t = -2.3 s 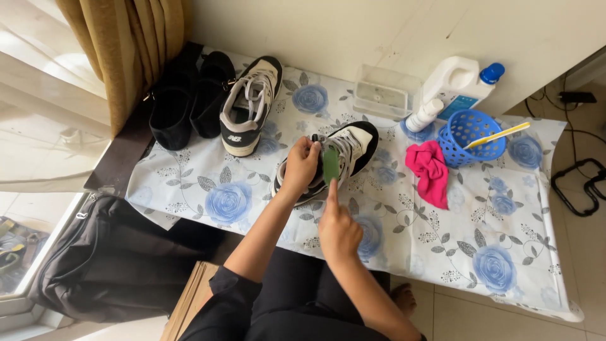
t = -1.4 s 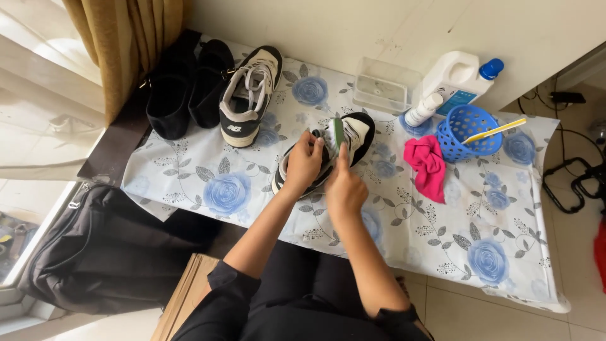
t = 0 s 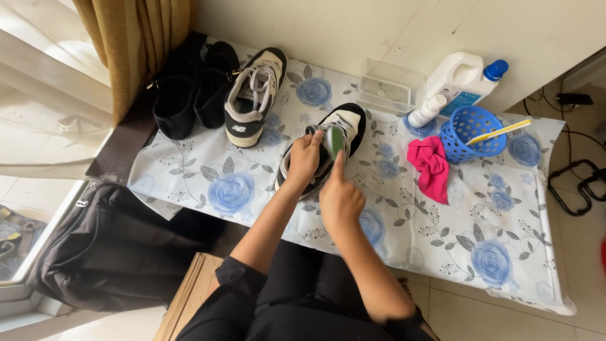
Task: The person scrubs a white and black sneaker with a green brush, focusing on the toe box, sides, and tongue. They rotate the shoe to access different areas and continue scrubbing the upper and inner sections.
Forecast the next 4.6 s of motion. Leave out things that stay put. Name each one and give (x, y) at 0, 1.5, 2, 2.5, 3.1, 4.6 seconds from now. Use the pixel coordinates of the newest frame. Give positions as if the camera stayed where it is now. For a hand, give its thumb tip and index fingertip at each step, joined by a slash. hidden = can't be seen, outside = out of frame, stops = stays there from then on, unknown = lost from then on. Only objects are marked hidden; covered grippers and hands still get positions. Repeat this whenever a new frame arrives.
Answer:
white and black sneaker: (323, 150) (326, 153) (344, 171) (352, 182) (355, 183) (345, 171)
green scrubbing brush: (338, 151) (335, 135) (401, 91) (405, 97) (410, 99) (356, 182)
left hand: (315, 133)/(323, 147) (317, 139)/(324, 159) (340, 153)/(337, 172) (349, 163)/(345, 181) (344, 161)/(342, 178) (336, 154)/(331, 177)
right hand: (334, 176)/(343, 153) (341, 156)/(339, 143) (405, 98)/(405, 92) (408, 105)/(409, 100) (413, 105)/(412, 108) (356, 210)/(361, 189)

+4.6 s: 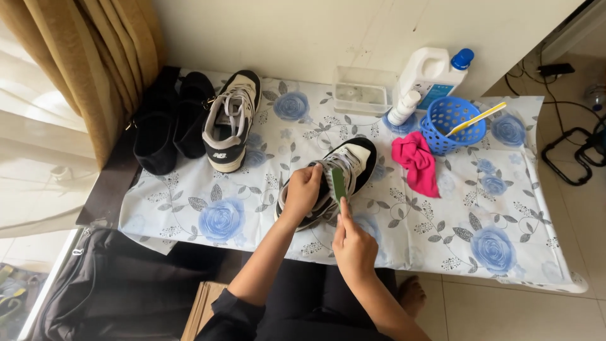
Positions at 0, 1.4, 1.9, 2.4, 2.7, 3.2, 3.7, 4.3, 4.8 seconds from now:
green scrubbing brush: (340, 192) (339, 189) (333, 187) (356, 181) (339, 191) (337, 160) (340, 192) (336, 166) (334, 185)
left hand: (317, 166)/(316, 190) (317, 165)/(318, 190) (316, 164)/(319, 185) (326, 170)/(324, 187) (322, 163)/(323, 178) stops
right hand: (344, 220)/(346, 199) (343, 213)/(340, 193) (336, 213)/(336, 191) (363, 206)/(361, 184) (340, 216)/(340, 195) (340, 184)/(339, 163) (344, 217)/(340, 196) (338, 191)/(337, 170) (336, 215)/(334, 189)

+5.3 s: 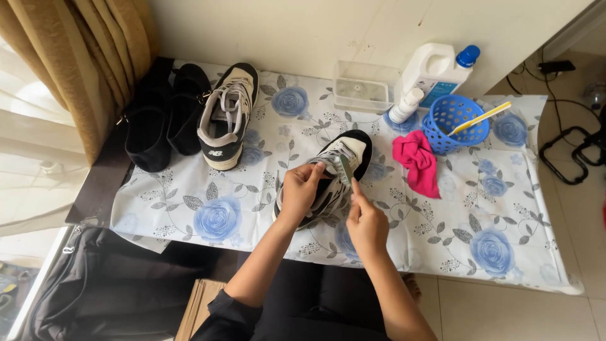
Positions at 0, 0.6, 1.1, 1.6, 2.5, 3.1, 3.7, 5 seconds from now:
white and black sneaker: (325, 177) (323, 177) (323, 179) (322, 180) (326, 178) (323, 178) (322, 179) (338, 189)
green scrubbing brush: (348, 176) (347, 175) (345, 172) (348, 172) (334, 168) (350, 170) (358, 181) (387, 191)
left hand: (320, 165)/(326, 175) (316, 165)/(325, 175) (316, 164)/(325, 173) (316, 164)/(324, 173) (318, 170)/(326, 180) (322, 169)/(322, 181) (320, 178)/(313, 181) (326, 180)/(335, 181)
right hand: (358, 201)/(353, 181) (360, 199)/(354, 179) (355, 196)/(349, 175) (358, 193)/(353, 175) (351, 184)/(337, 167) (359, 189)/(351, 174) (366, 199)/(365, 182) (394, 209)/(389, 192)

